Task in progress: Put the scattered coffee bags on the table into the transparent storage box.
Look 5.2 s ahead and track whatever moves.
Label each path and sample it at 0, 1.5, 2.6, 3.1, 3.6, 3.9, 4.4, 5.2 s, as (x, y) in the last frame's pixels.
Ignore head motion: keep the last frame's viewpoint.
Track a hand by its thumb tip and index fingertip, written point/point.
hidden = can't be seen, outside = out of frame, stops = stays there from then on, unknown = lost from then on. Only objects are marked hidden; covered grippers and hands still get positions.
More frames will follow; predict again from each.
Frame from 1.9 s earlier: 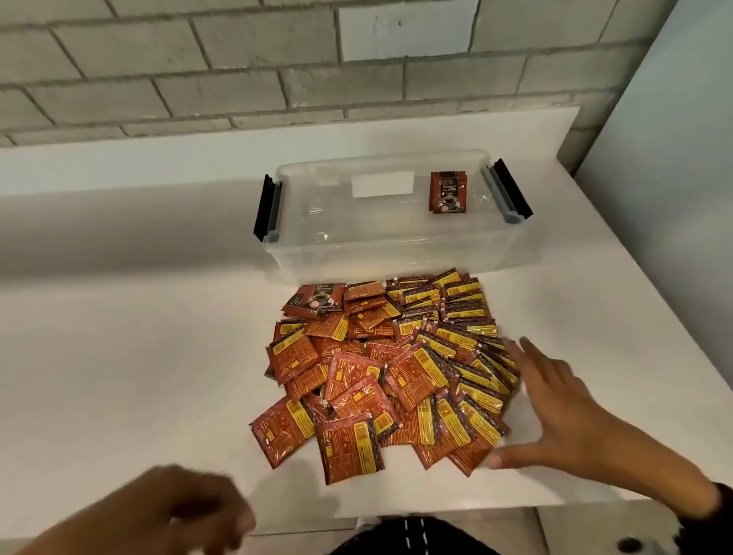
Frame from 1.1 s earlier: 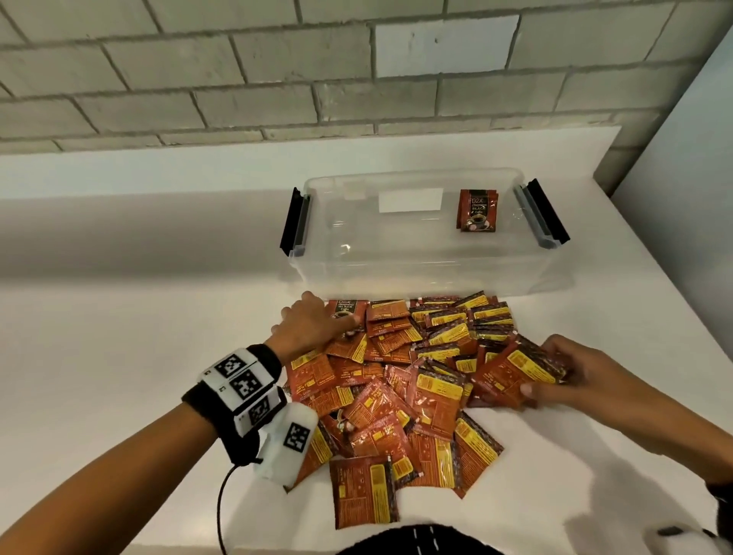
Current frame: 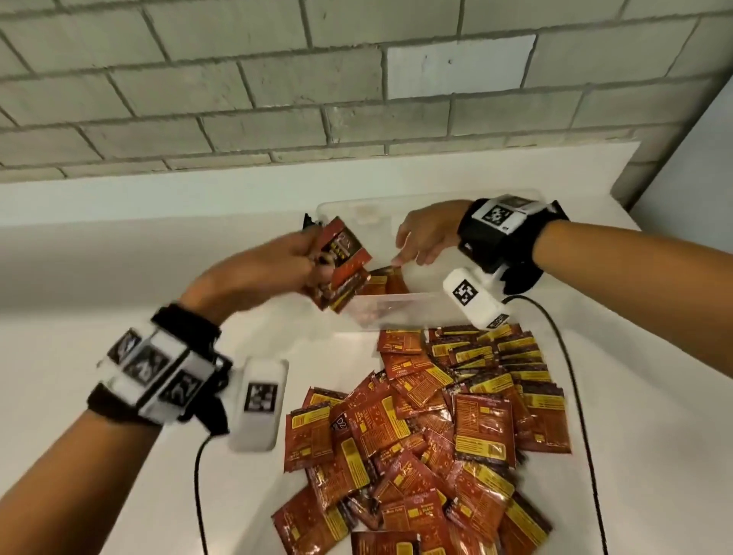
bunch of red coffee bags: (339, 266) (376, 282) hidden hidden hidden hidden hidden hidden
bunch of red coffee bags: (484, 426) (497, 358) (398, 271) (390, 266) (390, 266) (390, 266) (390, 266) hidden
bunch of red coffee bags: (403, 349) (409, 343) (356, 269) (350, 258) (350, 258) (350, 258) (350, 258) hidden
bunch of red coffee bags: hidden (372, 411) (372, 411) (372, 411) (385, 413) (392, 398) (375, 328) (356, 271)
bunch of red coffee bags: hidden hidden (534, 389) (534, 389) (534, 389) (522, 368) (523, 333) (403, 254)
left hand: (335, 273)/(348, 253) (407, 351)/(427, 328) (366, 259)/(378, 239) (376, 239)/(387, 236) (391, 439)/(374, 360) (402, 437)/(379, 391) (370, 335)/(371, 314) (370, 276)/(363, 261)
right hand: (389, 269)/(403, 259) (494, 385)/(476, 354) (374, 267)/(386, 268) (429, 216)/(424, 229) (522, 419)/(540, 346) (499, 393)/(509, 352) (501, 334)/(486, 310) (391, 247)/(396, 257)

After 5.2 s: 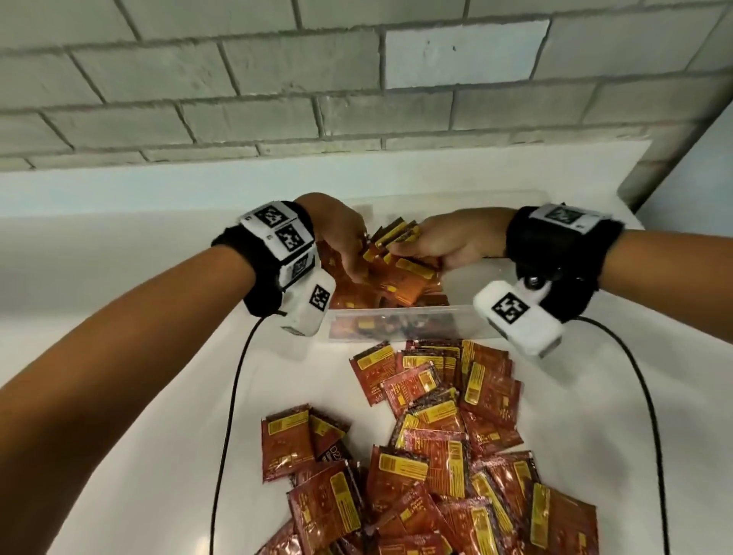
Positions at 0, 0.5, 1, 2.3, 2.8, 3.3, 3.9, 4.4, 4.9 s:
bunch of red coffee bags: (401, 263) (398, 284) (398, 284) (398, 284) (398, 284) hidden hidden hidden hidden
bunch of red coffee bags: (312, 475) (312, 475) (320, 494) (344, 444) (360, 456) (342, 300) (353, 251) (369, 260) (365, 257)
bunch of red coffee bags: (544, 513) (544, 513) (534, 525) (505, 432) (519, 398) (424, 253) (407, 262) (458, 280) (458, 280)
left hand: (365, 286)/(358, 268) (353, 311)/(362, 288) outside/(357, 426) (376, 443)/(336, 387) (371, 459)/(367, 411) (338, 288)/(340, 271) (355, 261)/(347, 228) (355, 254)/(372, 240) (417, 403)/(375, 350)
right hand: (387, 255)/(393, 265) (389, 244)/(396, 244) outside/(514, 459) (469, 438)/(483, 393) (486, 386)/(479, 371) (411, 227)/(417, 243) (388, 253)/(384, 249) (419, 222)/(416, 232) (486, 411)/(509, 340)

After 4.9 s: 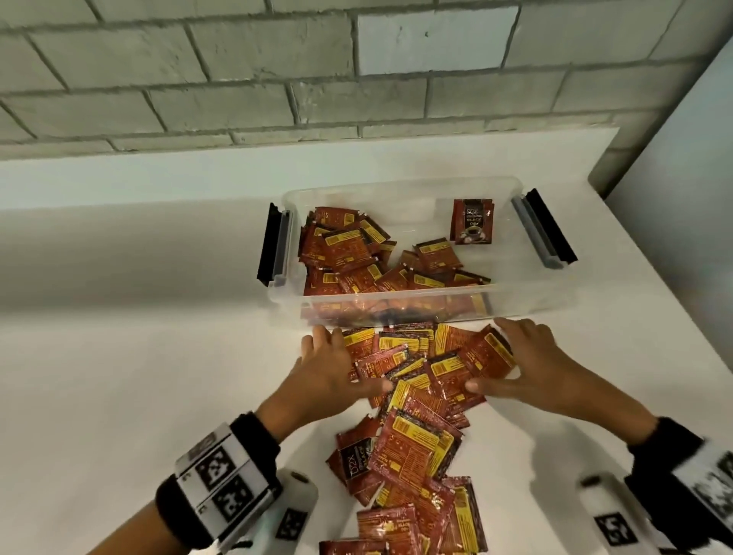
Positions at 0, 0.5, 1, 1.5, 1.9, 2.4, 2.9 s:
bunch of red coffee bags: (378, 355) (398, 360) (377, 322) (340, 239) (340, 246) stops
bunch of red coffee bags: (475, 360) (458, 370) (475, 324) (428, 242) (422, 251) (424, 254) (427, 259)
single red coffee bag: hidden hidden (388, 361) (388, 296) (388, 296) (398, 277) (464, 498)
left hand: (395, 385)/(355, 336) (405, 392)/(382, 352) (366, 336)/(369, 316) (320, 231)/(326, 225) (327, 210)/(331, 199) (370, 378)/(375, 359) (377, 499)/(365, 403)
right hand: (460, 389)/(484, 323) (433, 397)/(457, 348) (472, 346)/(469, 310) (421, 237)/(422, 238) (412, 233)/(429, 238) (401, 293)/(403, 281) (469, 521)/(473, 502)

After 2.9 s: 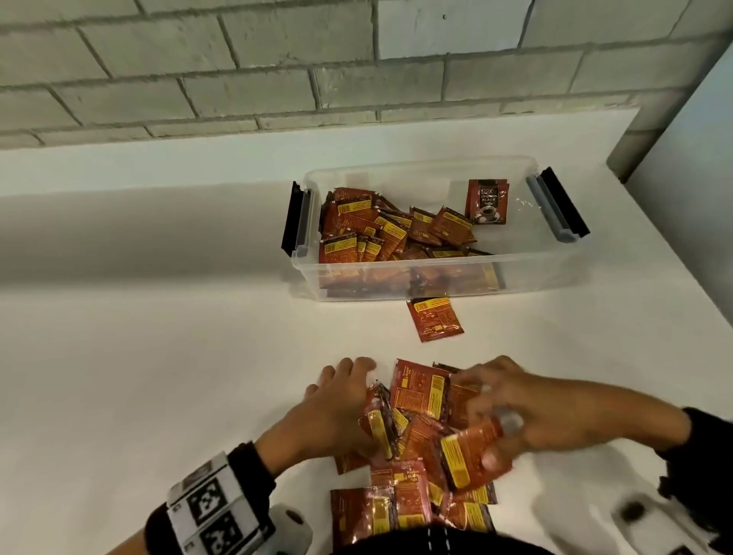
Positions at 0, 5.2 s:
bunch of red coffee bags: (412, 423) (352, 288)
right hand: (477, 466)/(481, 451) (348, 311)/(340, 280)

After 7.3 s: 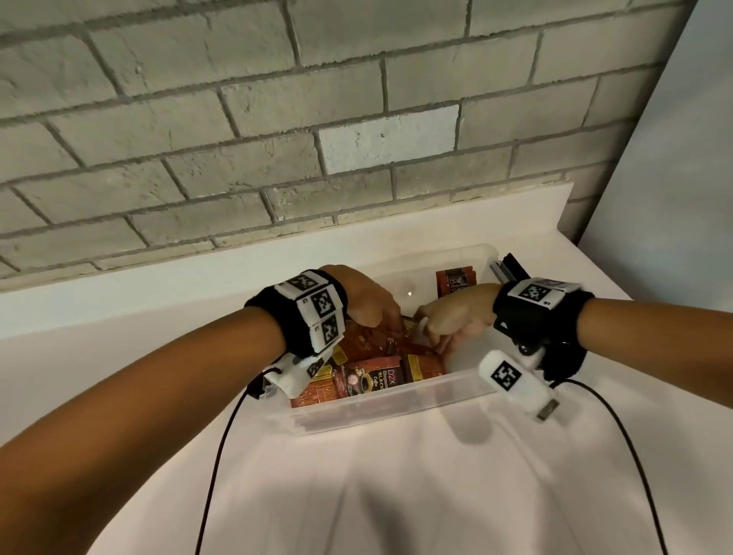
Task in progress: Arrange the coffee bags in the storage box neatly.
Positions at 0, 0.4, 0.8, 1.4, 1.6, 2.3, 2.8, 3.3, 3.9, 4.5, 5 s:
stack of red coffee bags: hidden (341, 343) (357, 341) (346, 337) (341, 339) (292, 319) (296, 294) (319, 302) (329, 305) (342, 309) (348, 313)
left hand: (373, 324)/(391, 329) (381, 331)/(356, 325) (341, 378)/(337, 317) (330, 359)/(317, 337) (326, 365)/(333, 342) (282, 296)/(279, 281) (290, 279)/(292, 271) (317, 291)/(328, 282) (337, 301)/(347, 283) (356, 316)/(349, 291) (352, 315)/(352, 304)
right hand: (439, 346)/(421, 338) (381, 350)/(370, 348) (407, 359)/(401, 350) (380, 370)/(367, 348) (371, 368)/(351, 357) (354, 371)/(347, 332) (325, 322)/(310, 311) (365, 330)/(352, 306) (342, 338)/(346, 301) (396, 303)/(382, 284) (405, 301)/(392, 293)

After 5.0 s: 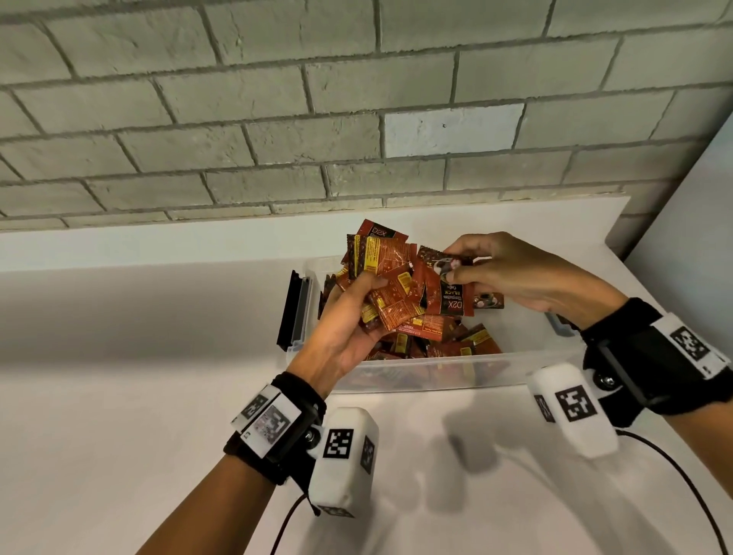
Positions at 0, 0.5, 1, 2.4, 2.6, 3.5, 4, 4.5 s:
stack of red coffee bags: (392, 280) (381, 279) (384, 273) (390, 286) (384, 288) (380, 295) (381, 288) (387, 292)
left hand: (394, 283)/(395, 274) (400, 283)/(393, 269) (371, 263)/(390, 268) (411, 305)/(410, 281) (402, 304)/(402, 283) (398, 304)/(391, 288) (400, 302)/(391, 282) (379, 282)/(379, 276)
right hand: (446, 279)/(435, 268) (435, 292)/(424, 278) (435, 305)/(418, 290) (403, 297)/(375, 262) (405, 296)/(424, 280) (409, 305)/(407, 299) (416, 320)/(412, 247) (431, 303)/(420, 288)

